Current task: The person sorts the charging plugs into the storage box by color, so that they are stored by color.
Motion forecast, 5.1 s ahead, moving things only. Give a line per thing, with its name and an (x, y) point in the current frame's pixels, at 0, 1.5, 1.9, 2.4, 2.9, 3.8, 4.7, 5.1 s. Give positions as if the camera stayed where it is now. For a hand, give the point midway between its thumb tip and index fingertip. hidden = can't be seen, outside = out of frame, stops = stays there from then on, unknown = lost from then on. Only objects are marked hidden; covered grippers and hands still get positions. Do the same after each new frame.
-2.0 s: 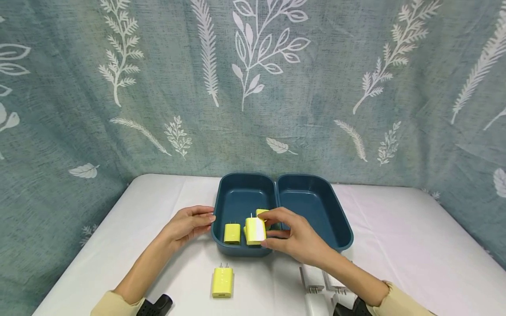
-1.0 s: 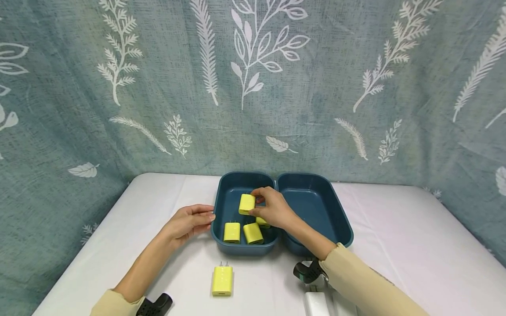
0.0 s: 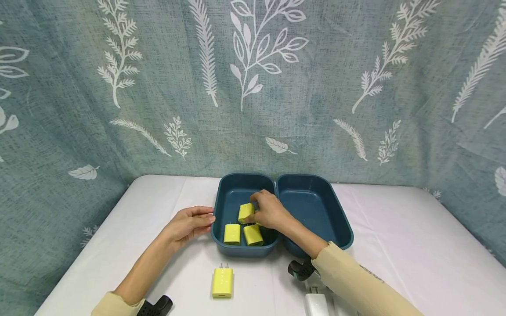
yellow charging plug: (222, 283) (222, 283) (221, 282) (221, 283) (221, 283) (222, 282) (226, 267) (231, 249)
right hand: (253, 208) (229, 270) (228, 281) (228, 277) (229, 277) (230, 274) (235, 261) (241, 244)

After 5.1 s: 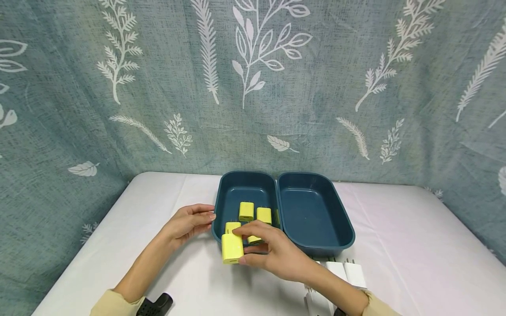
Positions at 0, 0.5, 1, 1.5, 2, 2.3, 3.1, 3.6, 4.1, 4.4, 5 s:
yellow charging plug: (232, 248) (234, 231) (230, 217) (230, 213) (231, 208) (232, 206) (230, 212) stops
right hand: (243, 243) (244, 226) (239, 213) (239, 209) (239, 204) (240, 202) (238, 202) (238, 201) (245, 204) (254, 213) (283, 237)

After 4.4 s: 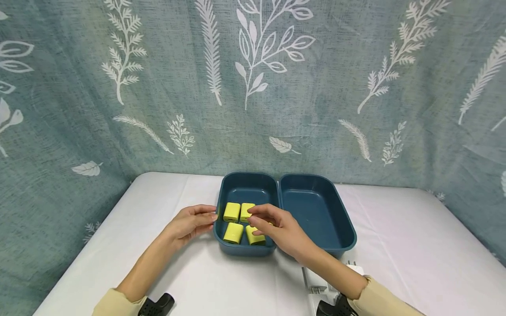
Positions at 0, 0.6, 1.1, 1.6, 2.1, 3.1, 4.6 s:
white charging plug: (319, 306) (319, 306) (319, 306) (319, 306) (319, 306) (318, 307) (323, 289)
right hand: (256, 214) (285, 238) (307, 263) (326, 275) (324, 293) (318, 304) (327, 282)

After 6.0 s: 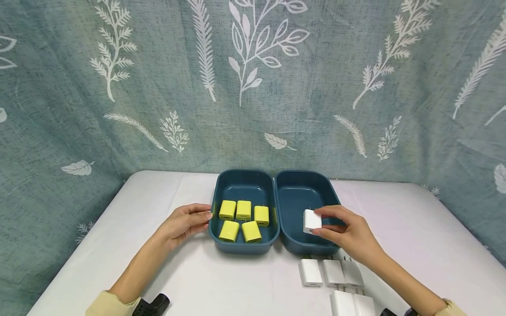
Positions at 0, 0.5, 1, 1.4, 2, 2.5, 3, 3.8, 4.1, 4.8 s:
white charging plug: (312, 221) (298, 222) (295, 225) (292, 231) stops
right hand: (319, 219) (303, 219) (299, 223) (299, 223) (313, 223) (347, 248) (358, 271) (360, 299) (361, 301) (360, 306)

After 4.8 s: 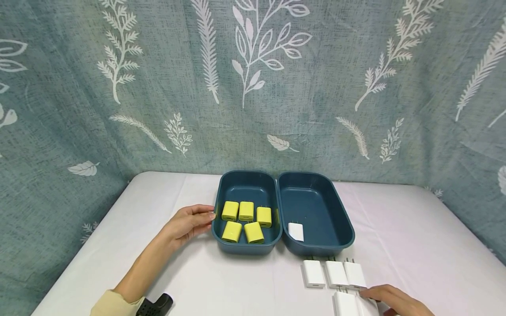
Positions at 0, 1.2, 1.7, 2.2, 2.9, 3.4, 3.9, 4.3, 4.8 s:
white charging plug: (368, 307) (371, 306) (364, 297) (355, 283) (353, 259) (350, 236) (338, 227) (327, 224) (316, 228)
right hand: (363, 308) (370, 301) (360, 290) (354, 278) (356, 257) (354, 235) (341, 225) (329, 222) (317, 226)

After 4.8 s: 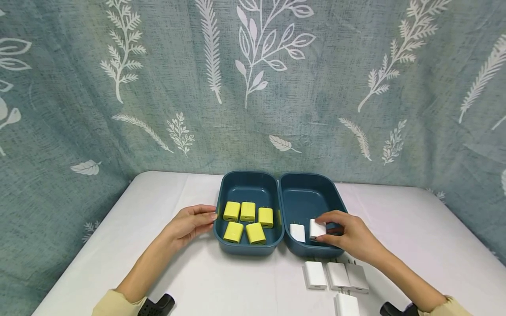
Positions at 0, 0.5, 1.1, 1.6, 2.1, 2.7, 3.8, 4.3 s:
right hand: (319, 228) (316, 227) (318, 224) (325, 228) (336, 243) (344, 259) (353, 292) (349, 301)

